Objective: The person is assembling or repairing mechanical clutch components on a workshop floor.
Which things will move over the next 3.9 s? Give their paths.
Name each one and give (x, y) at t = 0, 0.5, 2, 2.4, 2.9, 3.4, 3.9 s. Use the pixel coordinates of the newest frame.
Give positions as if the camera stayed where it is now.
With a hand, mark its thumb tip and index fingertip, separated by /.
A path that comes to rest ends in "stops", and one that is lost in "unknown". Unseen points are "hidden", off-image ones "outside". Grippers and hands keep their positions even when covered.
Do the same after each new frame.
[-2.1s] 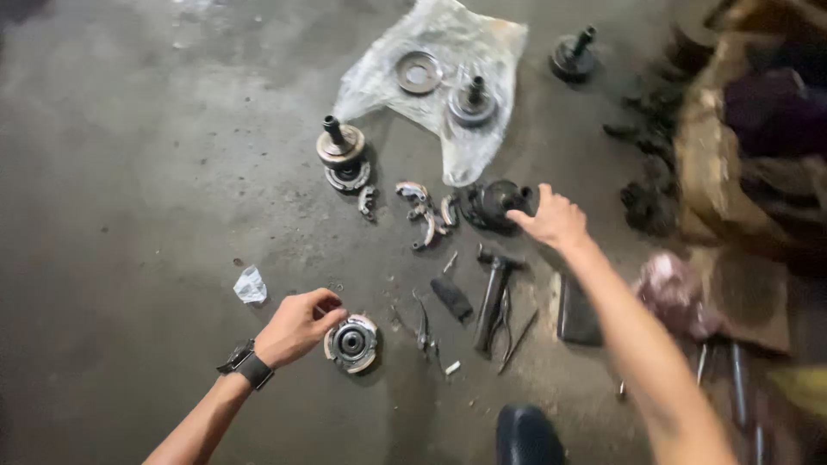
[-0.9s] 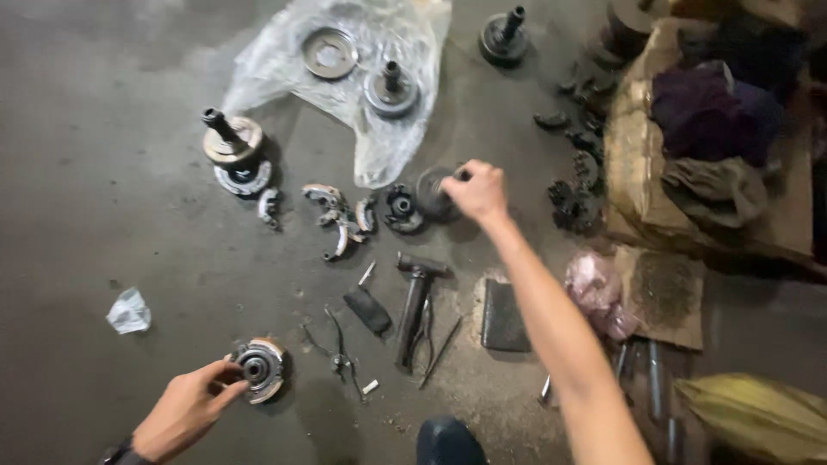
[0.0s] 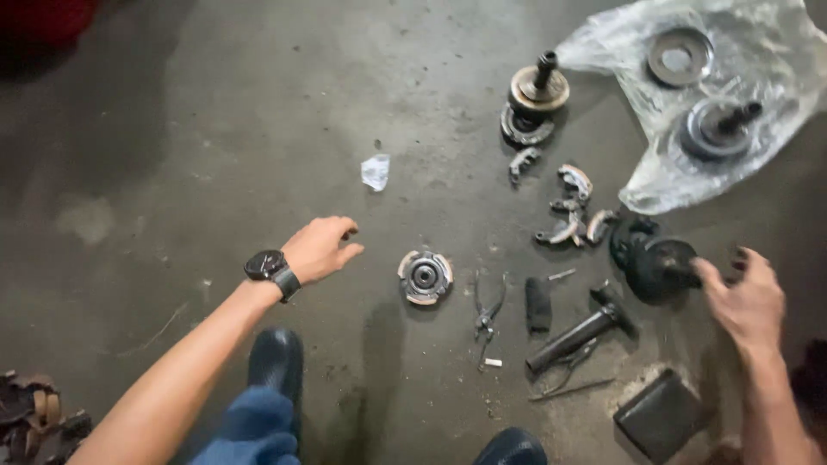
tarnished beige clutch drum with shaft: (539, 89) (539, 89) (472, 99) (502, 104) stops
silver clutch drum with shaft: (717, 130) (717, 130) (717, 130) (717, 130) (738, 148) outside outside
left hand: (359, 250)/(354, 230) (355, 246)/(384, 205) (362, 236)/(386, 206) (362, 236)/(388, 208) (357, 243)/(379, 219) (370, 237)/(378, 228) (449, 223)/(462, 154)
right hand: (698, 264)/(747, 254) (615, 239)/(645, 214) (463, 84)/(476, 70) (608, 115)/(630, 103) (722, 154)/(771, 126) outside (745, 111)/(747, 101)

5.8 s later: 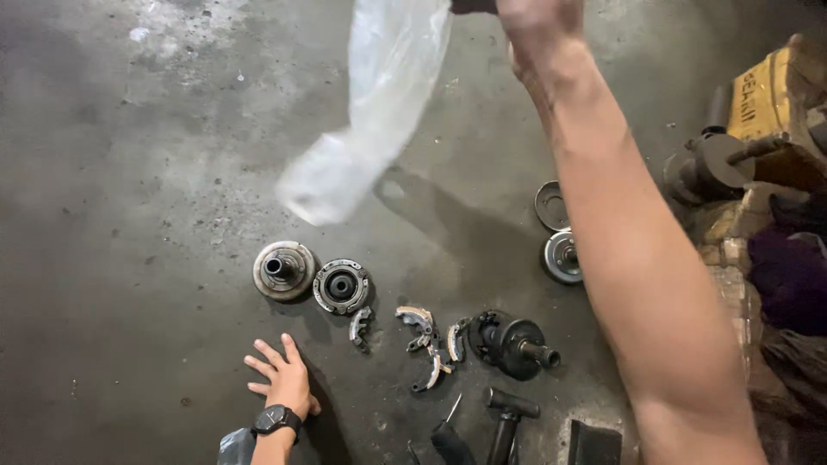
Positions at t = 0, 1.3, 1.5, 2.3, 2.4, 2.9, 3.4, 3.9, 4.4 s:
silver clutch drum with shaft: (565, 256) (565, 256) (565, 256) (565, 256) (565, 256) (544, 229) (455, 205) (431, 232) (431, 232)
round metal dish with center hole: (557, 205) (570, 199) (530, 222) (417, 160) (409, 161) stops
large translucent plastic bag: (381, 103) (463, 153) (448, 152) (419, 162) stops
left hand: (316, 412)/(283, 338) (314, 412)/(279, 337) (314, 414)/(278, 339) (308, 413)/(273, 338) (308, 413)/(273, 337) (307, 409)/(270, 336) (302, 412)/(263, 336) (282, 383)/(256, 335) outside/(213, 454)
right hand: outside (550, 219)/(551, 212) (540, 229)/(545, 225) (416, 186)/(412, 175) (451, 185)/(449, 175) (552, 226)/(569, 213) (455, 196)/(474, 182) (437, 338)/(447, 310) (388, 380)/(396, 356)

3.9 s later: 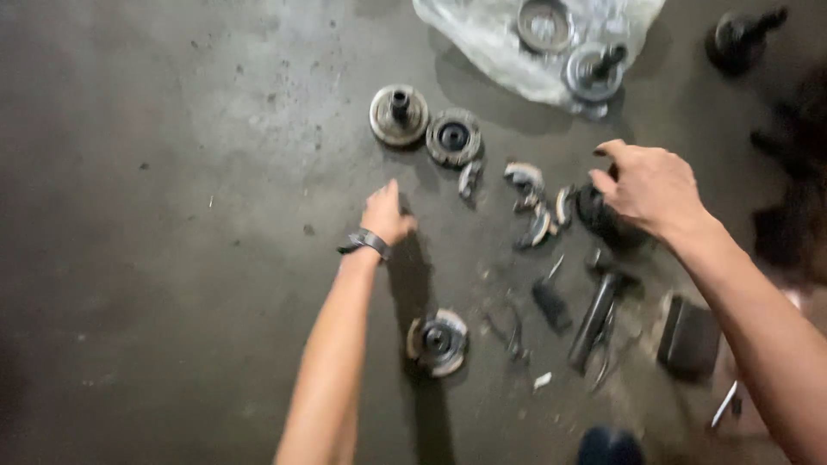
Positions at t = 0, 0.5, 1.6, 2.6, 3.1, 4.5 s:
dark worn clutch shoe assembly: (454, 137) (454, 137) (389, 291) (402, 315) (402, 317) (429, 332)
black-handled pick tool: (550, 304) (550, 304) (550, 304) (551, 277) (455, 313) (430, 312)
left hand: (410, 228)/(388, 183) (364, 303)/(357, 273) (351, 327)/(337, 291) (386, 351)/(351, 311) (422, 339)/(385, 295) (413, 311)/(410, 309)
right hand: (599, 167)/(610, 142) (533, 214)/(539, 196) (404, 297)/(384, 240) (559, 252)/(561, 237) (453, 323)/(443, 304) (427, 323)/(424, 315)

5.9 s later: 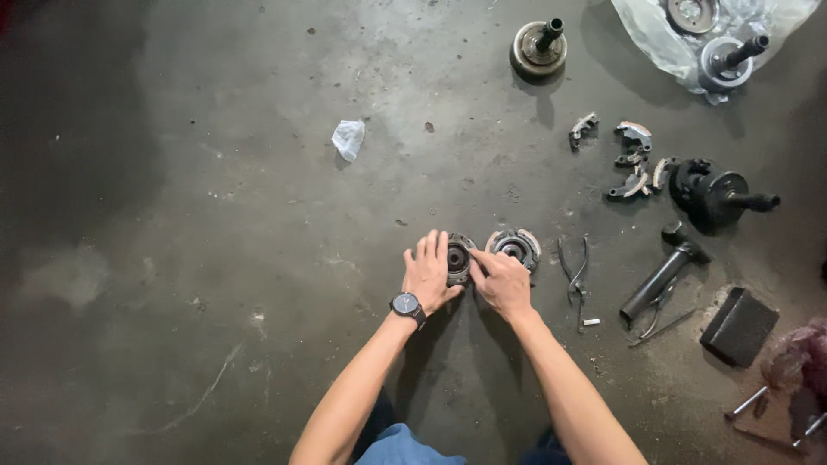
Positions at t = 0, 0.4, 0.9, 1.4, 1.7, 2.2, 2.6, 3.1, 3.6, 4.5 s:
black-handled pick tool: (481, 262) (477, 256) (481, 255) (479, 253) (488, 267) (480, 299) (481, 300) (481, 298) (491, 260) (479, 259)
left hand: (458, 289)/(439, 233) (453, 292)/(443, 235) (450, 246)/(448, 235) (457, 243)/(455, 234) (453, 246)/(456, 239) (454, 249)/(455, 244) (421, 213)/(423, 209) (455, 286)/(444, 227) (453, 286)/(445, 230) (459, 245)/(458, 237)
right hand: (471, 262)/(473, 251) (467, 258)/(466, 243) (478, 260)/(466, 247) (470, 248)/(468, 248) (479, 260)/(477, 260) (475, 300)/(477, 297) (478, 303)/(481, 297) (475, 298)/(477, 294) (479, 262)/(480, 252) (483, 263)/(472, 250)

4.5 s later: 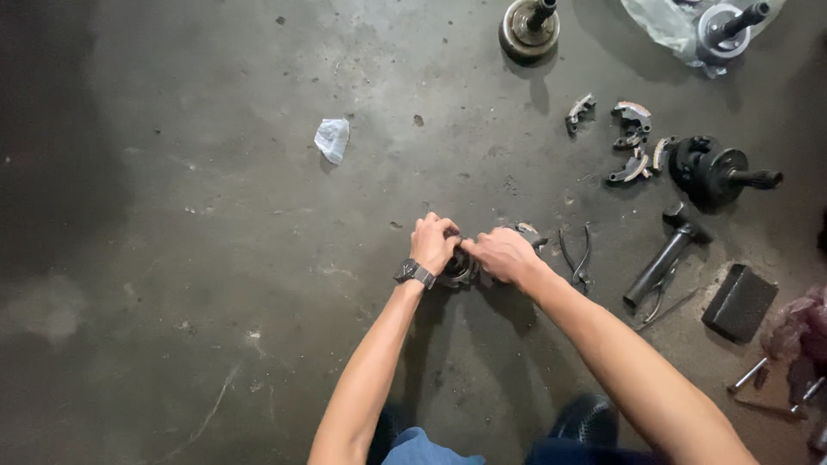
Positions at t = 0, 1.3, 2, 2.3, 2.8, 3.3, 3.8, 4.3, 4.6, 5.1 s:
dark worn clutch shoe assembly: (455, 262) (453, 255) (448, 256) (448, 256) (448, 256) (448, 256) (449, 264) (441, 236) (424, 215) (415, 209)
clutch assembly with light copper-edged shoes: (521, 245) (521, 245) (521, 245) (521, 245) (521, 245) (521, 245) (521, 245) (521, 245) (521, 245) (510, 269)
black-handled pick tool: (478, 249) (587, 212) (594, 220) stops
thin flat metal ring: hidden hidden hidden hidden (444, 250) (444, 254) (470, 269) (505, 318) (496, 325) (543, 282)
left hand: (457, 239)/(455, 231) (451, 240)/(453, 236) (426, 256)/(424, 239) (429, 267)/(424, 259) (419, 254)/(416, 247) (419, 255)/(414, 251) (435, 255)/(421, 232) (449, 264)/(451, 201) (435, 245)/(433, 179) (499, 303)/(502, 247)
right hand: (482, 257)/(471, 244) (576, 210)/(583, 201) (622, 264)/(628, 263) (579, 268)/(594, 264) (470, 271)/(464, 266) (464, 274)/(457, 275) (494, 285)/(490, 284) (532, 335)/(528, 331) (524, 340)/(521, 337) (567, 300)/(563, 295)

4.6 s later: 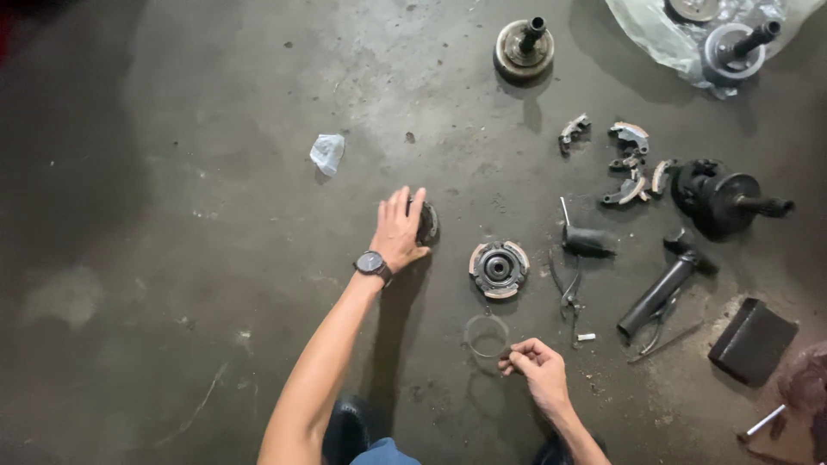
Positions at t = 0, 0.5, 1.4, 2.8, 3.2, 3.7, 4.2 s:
thin flat metal ring: (487, 336) (537, 296) (500, 280) (505, 269) (489, 259) stops
metal pliers with curved handles: (567, 294) (567, 294) (567, 294) (567, 294) (564, 269) (554, 282) (563, 303)
left hand: (426, 252)/(421, 188) (486, 313)/(489, 256) (478, 272)/(467, 262) (482, 271)/(474, 265) (467, 209)/(466, 208) (479, 192)/(475, 185) (472, 193)/(477, 185)
right hand: (515, 353)/(512, 350) (560, 315)/(557, 310) (527, 281)/(531, 280) (514, 283)/(523, 291) (555, 283)/(568, 277) (545, 293)/(564, 290) (556, 301)/(551, 296)

